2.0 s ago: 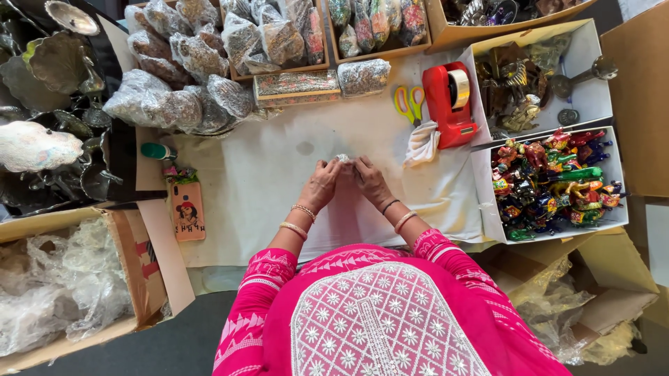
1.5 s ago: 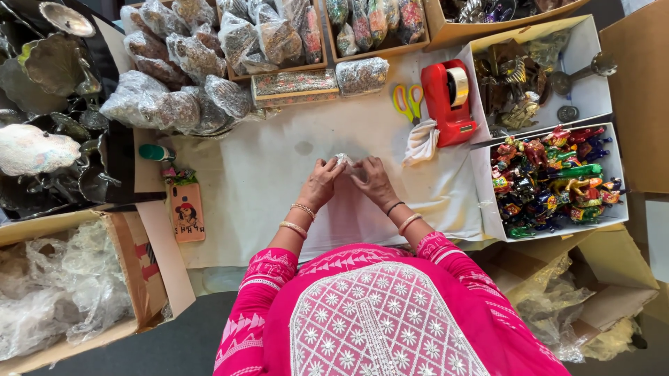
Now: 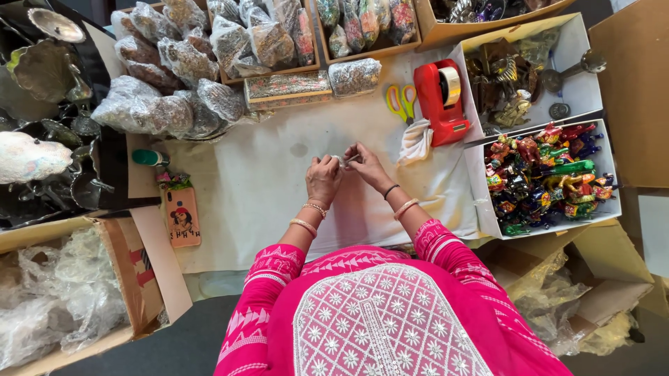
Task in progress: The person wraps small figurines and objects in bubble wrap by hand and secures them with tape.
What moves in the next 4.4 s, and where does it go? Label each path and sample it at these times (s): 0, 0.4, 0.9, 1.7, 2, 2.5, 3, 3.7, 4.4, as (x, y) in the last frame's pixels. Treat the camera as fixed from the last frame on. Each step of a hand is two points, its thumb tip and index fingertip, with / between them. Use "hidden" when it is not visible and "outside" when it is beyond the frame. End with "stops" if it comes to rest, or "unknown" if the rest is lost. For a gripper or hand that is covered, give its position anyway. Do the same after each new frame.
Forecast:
strip of clear tape: hidden hidden hidden hidden hidden hidden (461, 105) (454, 145) (342, 165)
left hand: (339, 168)/(336, 167) (334, 169)/(336, 154) (336, 174)/(337, 168) (329, 177)/(341, 168) stops
right hand: (348, 162)/(348, 154) (341, 167)/(341, 150) (342, 164)/(342, 153) (341, 164)/(340, 149) (352, 155)/(346, 144) (470, 113)/(471, 112) (468, 111)/(470, 111) (456, 140)/(459, 139) (340, 163)/(343, 160)

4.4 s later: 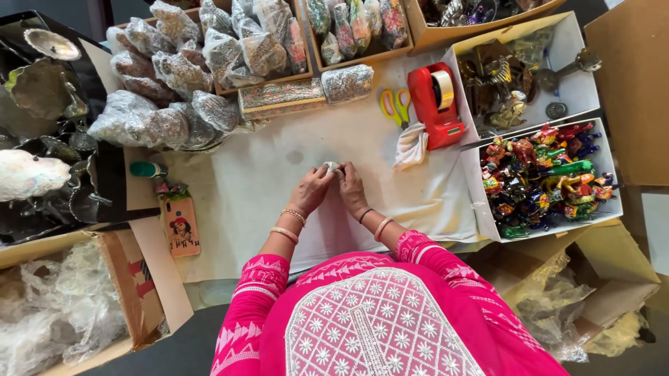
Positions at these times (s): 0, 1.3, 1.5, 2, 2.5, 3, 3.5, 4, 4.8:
small bubble-wrapped figurine: (331, 168) (333, 168) (330, 168) (329, 169) (329, 166) (316, 166) (301, 164) (284, 140) (239, 35)
left hand: (326, 183)/(333, 173) (328, 181)/(335, 171) (330, 180)/(332, 176) (329, 177)/(332, 168) (309, 171)/(309, 157) (320, 174)/(316, 155) (299, 168)/(299, 155) (288, 148)/(281, 135) (251, 39)/(234, 23)
right hand: (337, 169)/(340, 166) (339, 172)/(337, 160) (338, 173)/(338, 164) (348, 174)/(343, 159) (329, 176)/(333, 158) (320, 179)/(326, 162) (368, 164)/(367, 157) (372, 172)/(370, 161) (375, 172)/(375, 161)

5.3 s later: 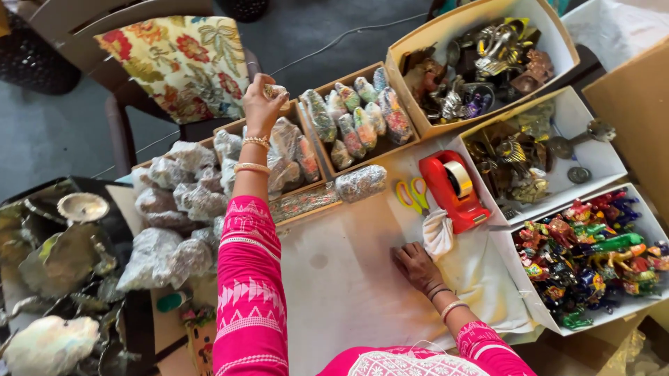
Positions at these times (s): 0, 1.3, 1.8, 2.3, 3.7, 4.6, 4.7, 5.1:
small bubble-wrapped figurine: (277, 96) (284, 117) (289, 121) (289, 121) (289, 121) (289, 121) hidden hidden
left hand: (286, 94)/(271, 84) (274, 93)/(274, 92) (321, 191)/(321, 191) (379, 313)/(373, 286) outside (290, 139)/(284, 123) (296, 119)/(290, 106) (307, 105)/(309, 97)
right hand: (396, 260)/(395, 249) (395, 261)/(394, 251) (397, 260)/(396, 250) (403, 262)/(401, 253) (406, 278)/(400, 270) (411, 278)/(410, 274) stops

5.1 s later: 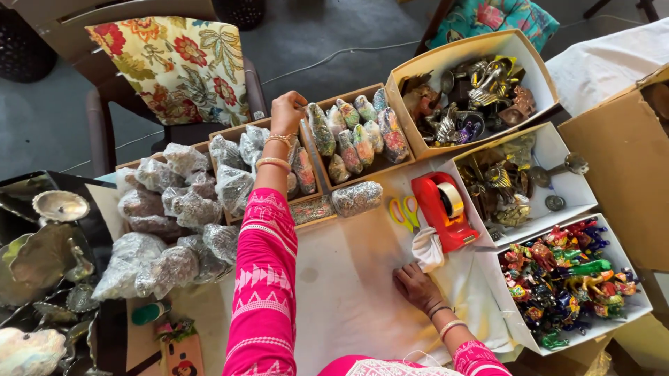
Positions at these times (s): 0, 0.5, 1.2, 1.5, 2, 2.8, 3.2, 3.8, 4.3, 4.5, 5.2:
left hand: (302, 109)/(304, 102) (301, 105)/(302, 106) (302, 101)/(303, 97) (300, 104)/(305, 96) (305, 104)/(316, 96) (302, 104)/(309, 90) (305, 105)/(312, 96) (311, 103)/(311, 97) (304, 106)/(317, 99) (302, 105)/(313, 103) (306, 103)/(308, 104)

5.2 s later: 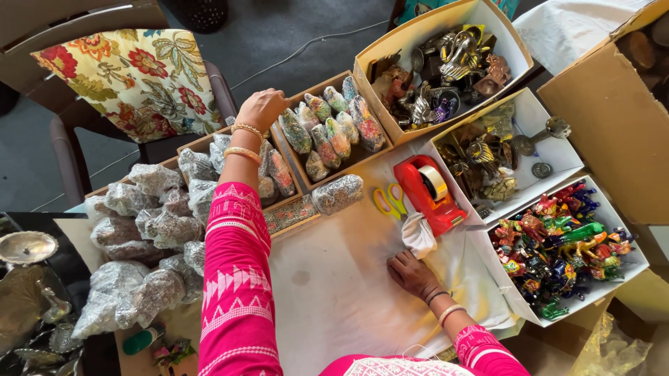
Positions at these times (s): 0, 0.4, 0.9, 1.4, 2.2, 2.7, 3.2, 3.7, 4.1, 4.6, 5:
left hand: (279, 104)/(282, 104) (272, 106)/(279, 104) (277, 109)/(282, 107) (270, 104)/(277, 102) (274, 101)/(280, 100) (258, 105)/(274, 85) (340, 262)/(343, 256) (361, 326)/(356, 300) outside outside outside
right hand: (390, 269)/(391, 264) (390, 270)/(390, 264) (390, 269)/(390, 264) (390, 268)/(390, 263) (389, 267)/(389, 262) (388, 267)/(390, 262) (389, 267)/(390, 263) (388, 267)/(389, 263) (384, 260)/(382, 255) (395, 229)/(395, 223) (378, 262)/(371, 261)

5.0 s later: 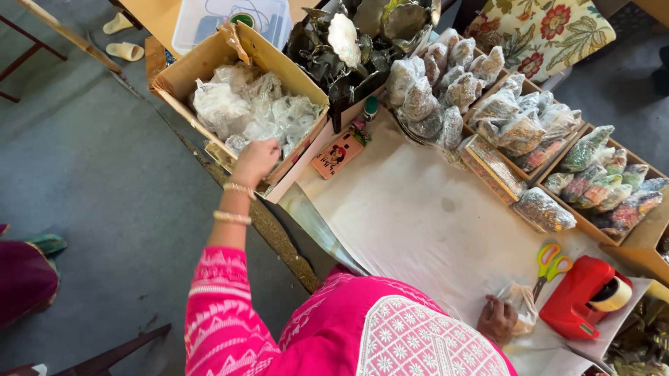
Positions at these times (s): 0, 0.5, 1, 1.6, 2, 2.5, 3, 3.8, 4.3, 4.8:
sheet of bubble wrap: (284, 123) (283, 132) (284, 142) (296, 142) (324, 152) (368, 137) (411, 161) (434, 191) (467, 217) (474, 255)
small scrap of bubble wrap: hidden hidden hidden hidden hidden hidden hidden (409, 210) (310, 151) hidden
left hand: (277, 147)/(277, 147) (270, 148)/(268, 146) (273, 143)/(270, 145) (251, 160)/(250, 144) (284, 148)/(292, 144) (275, 151)/(270, 124) (260, 150)/(258, 140) (417, 228)/(412, 193) (300, 154)/(304, 147) (283, 149)/(285, 143)
right hand: (489, 302)/(488, 295) (492, 285)/(494, 279) (350, 189)/(354, 156) (341, 129)/(333, 124) (354, 145)/(345, 137) (432, 148)/(418, 142) (463, 179)/(446, 172) (464, 206)/(449, 196) (525, 237)/(513, 231) (515, 266)/(503, 258)

